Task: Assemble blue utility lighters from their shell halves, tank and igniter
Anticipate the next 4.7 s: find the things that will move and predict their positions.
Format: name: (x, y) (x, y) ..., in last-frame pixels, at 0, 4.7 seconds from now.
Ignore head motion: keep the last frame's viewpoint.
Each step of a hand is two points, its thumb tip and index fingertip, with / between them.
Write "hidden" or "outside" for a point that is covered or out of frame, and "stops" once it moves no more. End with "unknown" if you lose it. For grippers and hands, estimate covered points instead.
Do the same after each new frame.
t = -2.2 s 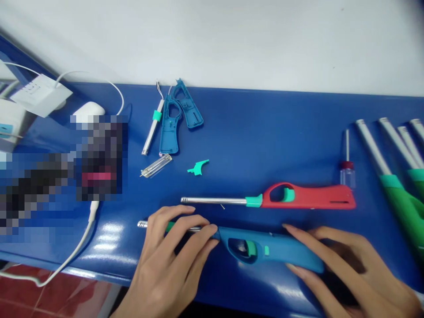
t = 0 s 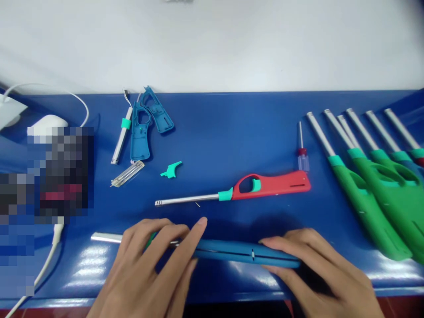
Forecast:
blue utility lighter: (222, 251) (199, 232)
left hand: (180, 256)/(205, 227) (133, 198)/(156, 197)
right hand: (270, 257)/(263, 247) (270, 225)/(228, 216)

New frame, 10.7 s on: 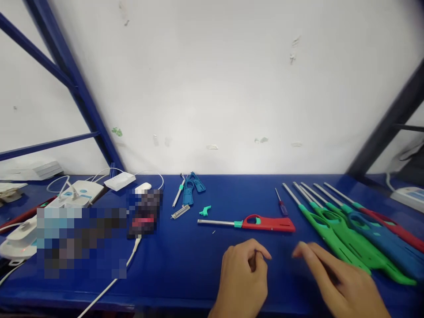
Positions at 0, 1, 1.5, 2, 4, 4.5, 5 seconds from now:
blue utility lighter: (371, 229) (371, 229) (371, 229) (371, 229) (317, 248) (275, 268) (257, 266)
left hand: (257, 258)/(274, 269) (263, 290)/(271, 270) (211, 236)/(214, 229) (205, 230)/(214, 224) (201, 229)/(211, 223) (211, 239)/(214, 244) (244, 256)/(258, 263)
right hand: (301, 258)/(294, 265) (280, 250)/(276, 257) unknown

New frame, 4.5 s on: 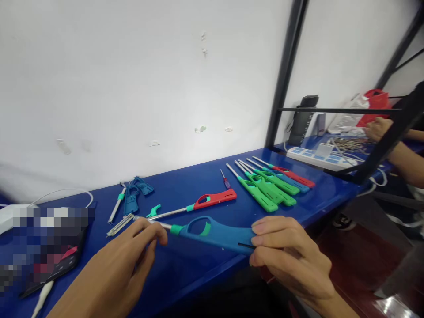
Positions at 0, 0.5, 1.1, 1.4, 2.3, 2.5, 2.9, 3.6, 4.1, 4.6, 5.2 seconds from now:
blue utility lighter: (211, 232) (199, 239) (209, 241) (178, 254) stops
small screwdriver with purple and red handle: (225, 178) (225, 178) (225, 178) (225, 178) (223, 195) (213, 201) (213, 198) (210, 198) (209, 205) (205, 207) (229, 195)
tiny silver screw: hidden hidden hidden hidden hidden hidden (174, 208) (172, 207) (163, 205) (159, 207) (208, 224)
left hand: (152, 237)/(159, 242) (188, 237)/(203, 237) (195, 239)/(208, 229) (194, 228)/(204, 225) (174, 200)/(179, 212) (177, 199)/(182, 210) (173, 199)/(178, 209) (171, 199)/(177, 209) (160, 197)/(167, 209) (156, 198)/(166, 210) (205, 221)/(208, 233)
right hand: (256, 244)/(246, 257) (233, 251)/(223, 255) (228, 249)/(225, 230) (231, 184)/(239, 190) (224, 197)/(226, 203) (212, 198)/(216, 208) (212, 196)/(218, 205) (210, 198)/(211, 204) (210, 213)/(204, 204) (213, 211)/(200, 206) (228, 176)/(238, 190)

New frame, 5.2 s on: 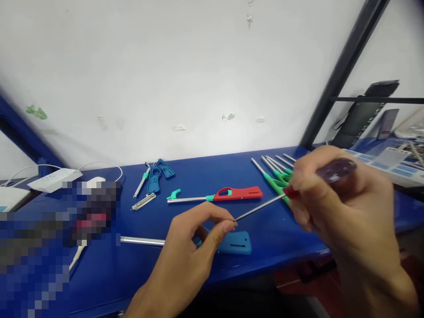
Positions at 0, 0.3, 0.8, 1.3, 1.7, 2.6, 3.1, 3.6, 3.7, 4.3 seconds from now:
small screwdriver with purple and red handle: (286, 193) (288, 216) (271, 213) (264, 215) (261, 208) (263, 209) (257, 214) (255, 214) (255, 218) (258, 210)
left hand: (232, 216)/(234, 230) (249, 236)/(253, 244) (254, 237)/(258, 244) (250, 233)/(254, 239) (245, 231)/(251, 237) (244, 232)/(252, 240) (247, 231)/(254, 239) (247, 230)/(254, 241) (246, 231)/(255, 240) (248, 232)/(255, 235)
right hand: (286, 168)/(291, 189) (291, 179)/(280, 217) (255, 192)/(267, 223) (247, 194)/(268, 225) (245, 189)/(262, 215) (251, 188)/(270, 218) (242, 202)/(247, 214) (253, 201)/(245, 208) (247, 204)/(242, 209) (251, 210)/(243, 205)

